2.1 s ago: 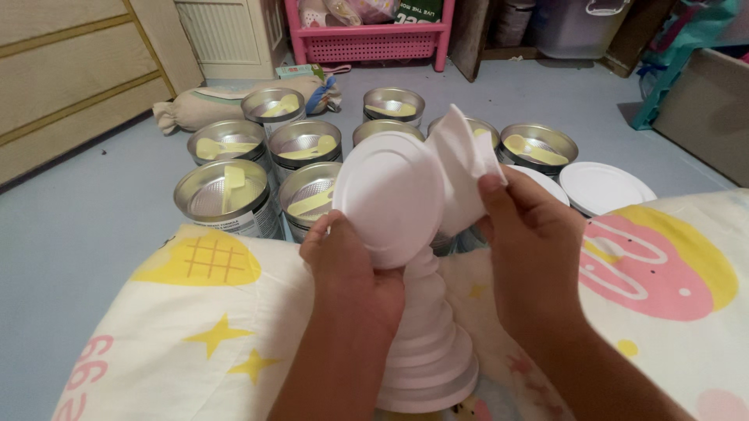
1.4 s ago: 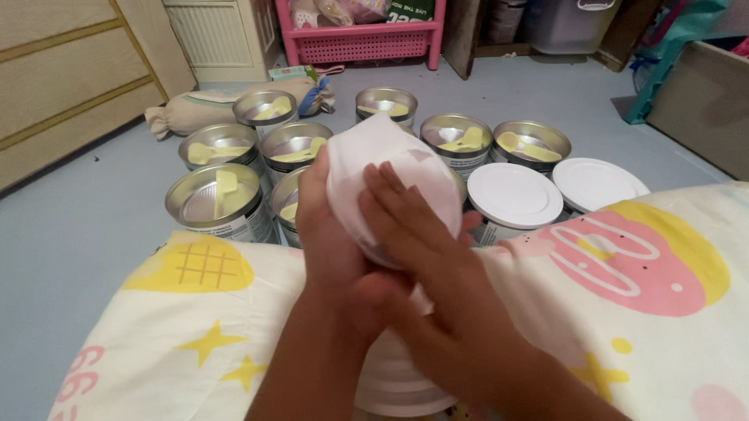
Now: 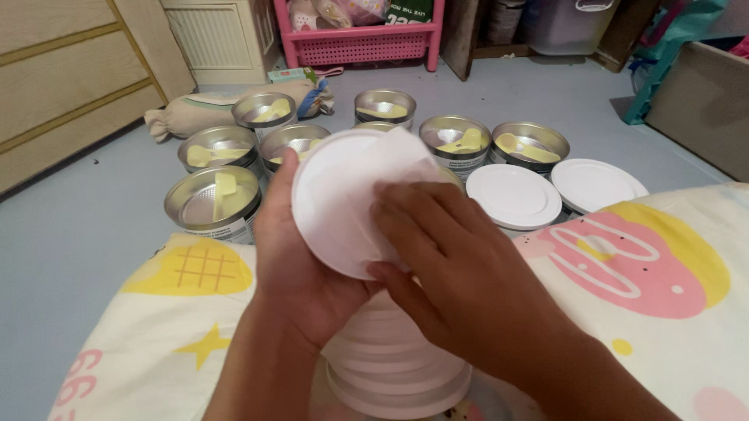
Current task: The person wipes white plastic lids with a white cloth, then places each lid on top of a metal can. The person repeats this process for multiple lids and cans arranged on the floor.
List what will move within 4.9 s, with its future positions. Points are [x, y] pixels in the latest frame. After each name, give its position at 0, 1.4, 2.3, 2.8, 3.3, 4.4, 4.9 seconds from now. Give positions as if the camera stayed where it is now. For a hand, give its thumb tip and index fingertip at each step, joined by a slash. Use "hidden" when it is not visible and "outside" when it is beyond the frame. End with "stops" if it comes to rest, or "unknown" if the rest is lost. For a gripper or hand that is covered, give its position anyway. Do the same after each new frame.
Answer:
white cloth: [389, 173] hidden hidden hidden hidden hidden [466, 289]
white plastic lid: [360, 203] [418, 186] [420, 186] [428, 189] [424, 186] [416, 191] [413, 193]
left hand: [284, 134]/[389, 128] [394, 213]/[413, 185] [400, 215]/[416, 186] [430, 195]/[417, 182] [421, 196]/[406, 165] [411, 185]/[393, 167] [420, 197]/[397, 176]
right hand: [380, 277]/[382, 215] [448, 229]/[442, 198] [468, 228]/[449, 191] [466, 223]/[448, 192] [457, 228]/[448, 192] [427, 224]/[439, 194] [417, 216]/[428, 202]

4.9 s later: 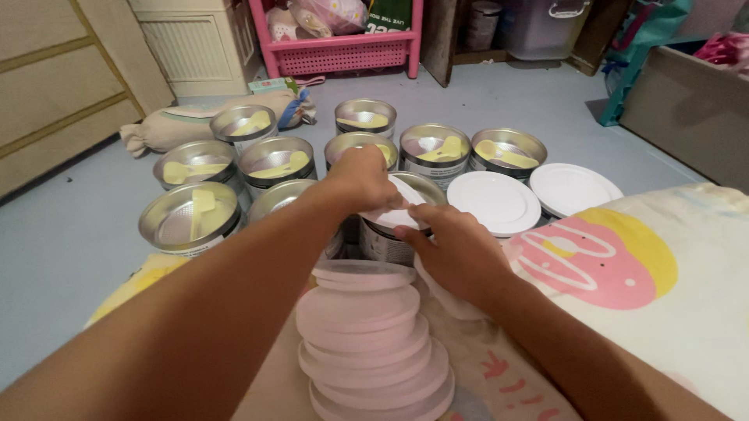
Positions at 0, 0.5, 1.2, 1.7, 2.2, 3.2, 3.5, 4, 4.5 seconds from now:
white cloth: [451, 298] [446, 292] [439, 283] [437, 286] [436, 287] [436, 290] [436, 291] [435, 286] hidden
white plastic lid: [394, 203] [392, 206] [401, 183] [392, 189] [389, 190] [388, 191] [391, 192] [387, 188] [405, 204]
stack of white plastic lids: [372, 341] [372, 341] [394, 349] [397, 343] [382, 332] [381, 367] [400, 363] [383, 366] [408, 316]
left hand: [403, 207]/[379, 186] [396, 204]/[375, 191] [376, 283]/[385, 266] [432, 361]/[391, 324] [410, 379]/[400, 346] outside/[373, 410] [399, 373]/[363, 355] [396, 303]/[377, 286] [372, 214]/[363, 244]
right hand: [399, 227]/[410, 212] [392, 239]/[411, 217] [406, 225]/[419, 222] [401, 227]/[419, 230] [396, 227]/[410, 229] [399, 230]/[410, 228] [402, 231]/[409, 229] [411, 218]/[414, 211] [419, 244]/[416, 231]

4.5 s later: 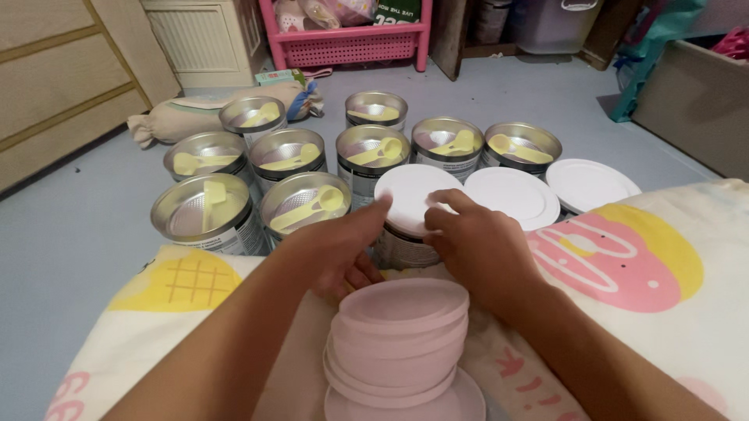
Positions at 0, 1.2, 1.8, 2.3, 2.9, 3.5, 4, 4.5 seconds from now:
white cloth: hidden [463, 250] [461, 185] [471, 174] [495, 189] [506, 205] [491, 200] [479, 206]
left hand: [385, 207]/[373, 237] [405, 203]/[381, 230] [400, 198]/[391, 226] [404, 194]/[384, 224] [409, 197]/[385, 222] [438, 213]/[402, 207] [437, 216]/[375, 177] [426, 219]/[367, 184]
right hand: [432, 238]/[430, 225] [442, 197]/[436, 190] [439, 175]/[439, 170] [438, 166]/[446, 164] [446, 189]/[440, 181] [460, 216]/[438, 188] [451, 217]/[412, 165] [426, 170]/[428, 148]

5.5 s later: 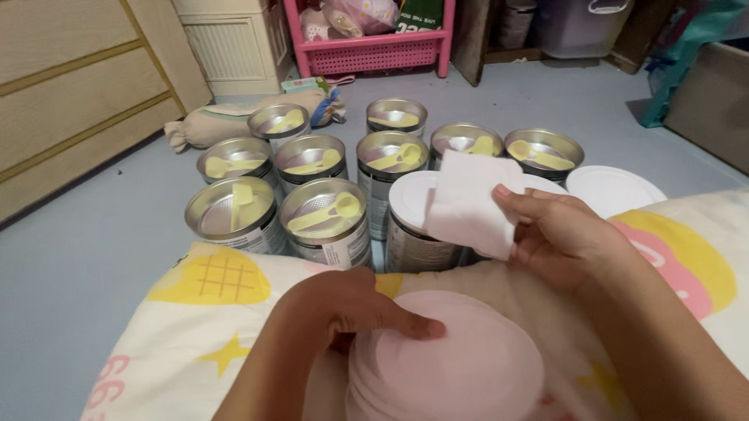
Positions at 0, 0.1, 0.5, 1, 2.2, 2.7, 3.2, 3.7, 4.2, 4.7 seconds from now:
white cloth: [473, 202] [470, 203] [472, 206] [462, 215] [414, 146] [367, 202] [367, 202] [367, 208] [343, 238] [413, 174]
white plastic lid: [459, 360] [465, 362] [421, 343] [434, 299] [364, 214] [363, 224] [364, 233] [362, 234] [325, 202] [409, 253]
stack of white plastic lids: [433, 374] [437, 370] [412, 355] [425, 349] [412, 376] stops
left hand: [411, 324]/[413, 301] [417, 326]/[416, 303] [398, 299]/[405, 299] [390, 285]/[399, 275] [312, 212]/[340, 209] [335, 225]/[366, 220] [325, 219]/[362, 220] [322, 221]/[351, 225] [262, 217]/[294, 198] [349, 235]/[377, 231]
right hand: [505, 192]/[503, 201] [498, 191]/[507, 203] [498, 198]/[493, 192] [487, 206]/[491, 201] [436, 177]/[438, 174] [354, 252]/[376, 196] [362, 244]/[377, 196] [370, 247]/[381, 215] [370, 278]/[358, 262] [442, 198]/[438, 188]

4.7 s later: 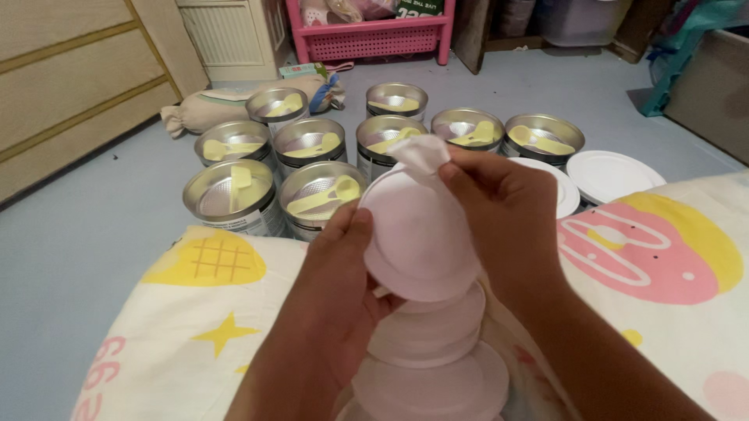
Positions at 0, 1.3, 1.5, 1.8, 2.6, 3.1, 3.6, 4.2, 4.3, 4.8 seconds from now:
white cloth: [424, 154] [329, 169] [308, 148] [335, 170] [357, 165] [375, 198] [419, 218] [399, 229] [389, 224] [391, 251]
white plastic lid: [419, 234] [309, 186] [350, 216] [313, 189] [409, 187] [409, 193] [320, 185] [325, 192] [318, 184] [307, 183]
left hand: [358, 215]/[386, 211] [214, 93]/[311, 106] [288, 112]/[365, 131] [217, 114]/[322, 117] [334, 168]/[376, 141] [335, 179]/[383, 169] [283, 181]/[281, 172] [316, 216]/[317, 199] [332, 233]/[328, 188] [314, 232]/[324, 189]
right hand: [453, 178]/[448, 169] [311, 296]/[343, 168] [310, 302]/[348, 169] [321, 269]/[357, 161] [340, 246]/[379, 167] [383, 236]/[391, 227] [445, 194]/[440, 199] [422, 208]/[395, 195] [398, 199]/[390, 190] [358, 216]/[347, 193]

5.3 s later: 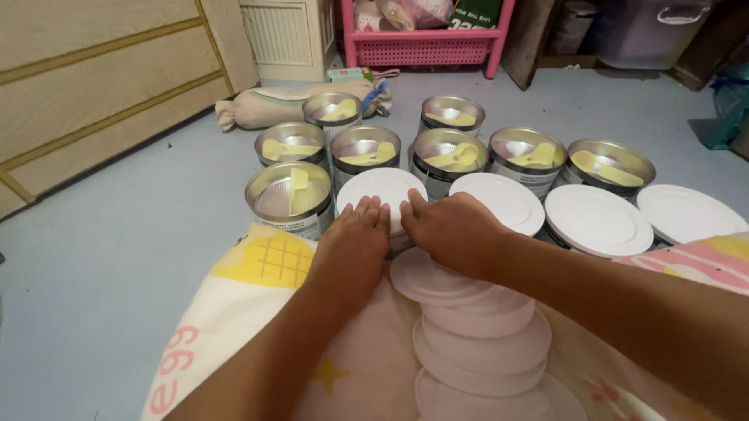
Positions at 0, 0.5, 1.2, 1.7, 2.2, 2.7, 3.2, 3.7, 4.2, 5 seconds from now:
white cloth: [445, 278] [444, 259] [459, 234] [455, 227] [532, 214] [633, 251] [603, 230] [519, 181] [523, 181] [515, 179]
white plastic lid: [382, 200] [386, 193] [395, 183] [388, 178] [414, 191] [451, 206] stops
white plastic lid: [440, 276] [440, 276] [440, 276] [440, 276] [440, 276] [487, 285] [432, 223] [479, 183] [477, 182] [460, 192]
left hand: [381, 254]/[382, 207] [401, 229]/[385, 199] [405, 229]/[395, 195] [412, 228]/[417, 180] [424, 234]/[431, 192] [469, 246]/[462, 249] [413, 232]/[417, 218] [430, 177]/[459, 172] [428, 184]/[457, 171] [403, 200]/[434, 171]
right hand: [438, 238]/[412, 206] [419, 236]/[413, 174] [429, 215]/[419, 199] [429, 207]/[432, 194] [543, 147]/[534, 151] [667, 192]/[627, 208] [637, 207]/[640, 199] [486, 255]/[512, 185] [487, 268]/[509, 191] [516, 240]/[517, 197]

